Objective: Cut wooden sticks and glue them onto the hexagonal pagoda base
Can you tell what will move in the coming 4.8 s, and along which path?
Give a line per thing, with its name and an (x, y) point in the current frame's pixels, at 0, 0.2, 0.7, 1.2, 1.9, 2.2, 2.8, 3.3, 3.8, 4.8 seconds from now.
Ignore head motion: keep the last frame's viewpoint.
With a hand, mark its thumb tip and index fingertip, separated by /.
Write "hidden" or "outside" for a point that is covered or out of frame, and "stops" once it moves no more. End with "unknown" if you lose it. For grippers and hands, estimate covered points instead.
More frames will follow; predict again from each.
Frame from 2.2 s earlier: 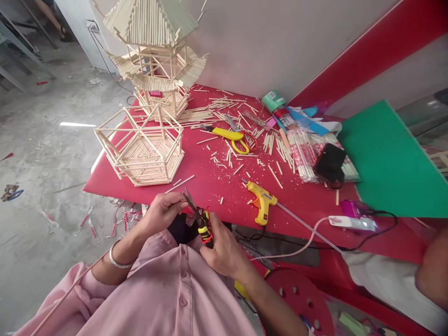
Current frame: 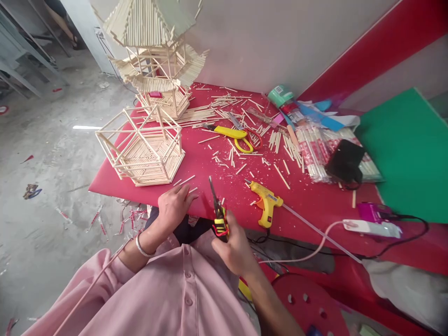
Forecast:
black and yellow snips: (219, 215) (218, 215) (219, 216) (213, 207) (200, 209) (200, 211) (203, 216) stops
short wooden stick piece: (178, 182) (178, 182) (180, 185) (175, 192) (185, 193) (184, 193) (190, 195) (189, 195) stops
left hand: (191, 190)/(189, 191) (175, 185)/(175, 187) (175, 186)/(172, 191) (181, 192)/(178, 192) (186, 188)/(182, 193) (187, 190)/(182, 194) (190, 193)/(187, 199) (189, 195)/(185, 199) (190, 191)/(186, 198) (191, 194)/(187, 204)
right hand: (217, 236)/(219, 223) (215, 237)/(216, 225) (218, 237)/(216, 222) (211, 230)/(209, 216) (203, 228)/(204, 203) (203, 229)/(204, 203) (206, 235)/(205, 219) (207, 235)/(205, 215) (206, 233)/(204, 215) (207, 235)/(207, 223)

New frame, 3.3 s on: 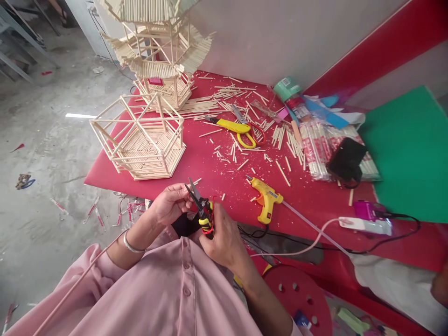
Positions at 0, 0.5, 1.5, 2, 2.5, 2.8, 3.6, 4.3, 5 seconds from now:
left hand: (191, 191)/(186, 195) (191, 187)/(187, 194) (193, 190)/(188, 200) (191, 189)/(181, 199) (192, 190)/(178, 200) (193, 188)/(179, 199) (193, 186)/(181, 203) (190, 180)/(179, 203) (190, 186)/(181, 201)

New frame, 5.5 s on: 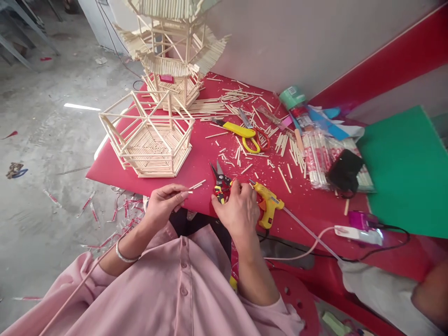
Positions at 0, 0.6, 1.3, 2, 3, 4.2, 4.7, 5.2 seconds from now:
short wooden stick piece: (198, 187) (198, 187) (202, 183) (197, 188) (197, 190) (170, 198) (150, 190) (199, 185)
short wooden stick piece: (190, 192) (178, 184) (195, 185) (195, 188) (195, 191) (167, 193) (148, 190) (176, 190)
left hand: (189, 192)/(186, 192) (182, 181)/(180, 187) (192, 186)/(195, 189) (193, 189)/(196, 194) (191, 189)/(196, 194) (166, 187)/(175, 188) (147, 188)/(158, 196) (179, 194)/(183, 192)
right hand: (218, 194)/(233, 180) (204, 187)/(203, 191) (205, 187)/(202, 185) (198, 188)/(194, 189) (197, 189)/(194, 190) (177, 198)/(177, 188) (160, 195)/(147, 190) (258, 198)/(260, 197)

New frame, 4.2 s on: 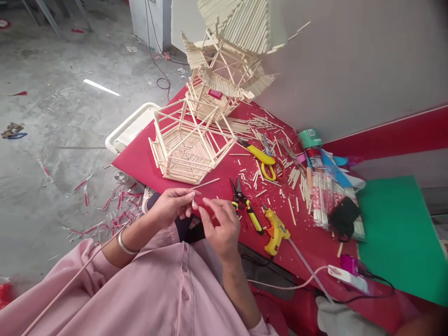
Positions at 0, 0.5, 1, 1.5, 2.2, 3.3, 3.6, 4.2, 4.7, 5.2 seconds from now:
yellow hot glue gun: (277, 229) (277, 229) (273, 222) (283, 226) (247, 197) (237, 206) (209, 197) (250, 229) (248, 224) (239, 223)
hexagonal stick pagoda base: (190, 147) (190, 147) (190, 147) (190, 147) (199, 147) (205, 149) (208, 148) (228, 156) stops
short wooden stick piece: (196, 205) (181, 195) (226, 200) (226, 200) hidden hidden hidden hidden hidden hidden
short wooden stick piece: (194, 201) (179, 193) (205, 200) (193, 197) (153, 140) (159, 152) (162, 150) (187, 172) hidden hidden
left hand: (198, 195)/(199, 196) (181, 191)/(185, 201) (211, 205)/(207, 202) (197, 199)/(191, 202) (157, 134)/(151, 142) (164, 156)/(159, 162) (168, 147)/(161, 155) (193, 173)/(186, 179) (210, 200)/(205, 204) (209, 206)/(206, 210)
right hand: (201, 207)/(202, 197) (187, 201)/(181, 194) (272, 224)/(272, 223) (277, 236)/(281, 238) (230, 197)/(232, 194) (226, 208)/(225, 200) (209, 201)/(212, 180) (240, 223)/(236, 216) (247, 224)/(245, 221) (237, 227)/(234, 219)

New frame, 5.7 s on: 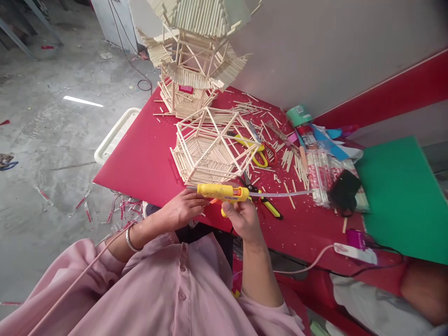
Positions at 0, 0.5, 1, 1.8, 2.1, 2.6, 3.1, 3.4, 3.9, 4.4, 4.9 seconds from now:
yellow hot glue gun: (223, 194) (247, 208) (225, 199) (218, 196) (217, 195) (217, 196) (219, 196) (220, 196) (227, 200) (264, 214) (262, 215)
left hand: (203, 211)/(209, 216) (201, 192)/(195, 200) (198, 188)/(195, 191) (194, 187)/(191, 192) stops
right hand: (222, 201)/(217, 192) (230, 213)/(242, 211) (223, 202)/(230, 190) (221, 199)/(224, 187) (222, 199)/(223, 187) (223, 199)/(222, 187) (223, 198)/(226, 188) (222, 197)/(226, 189) (219, 200)/(231, 193) (264, 221)/(264, 224) (268, 223)/(265, 223)

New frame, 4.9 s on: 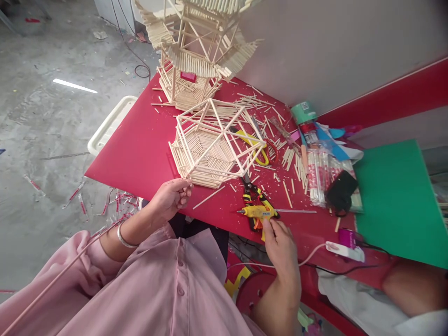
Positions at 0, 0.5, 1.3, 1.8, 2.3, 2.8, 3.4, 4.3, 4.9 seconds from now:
right hand: (265, 223)/(261, 222) (261, 219)/(260, 216) (191, 191)/(192, 183) (193, 189)/(190, 182) (194, 187)/(192, 183) (192, 188)/(195, 179) (199, 187)/(193, 179) stops

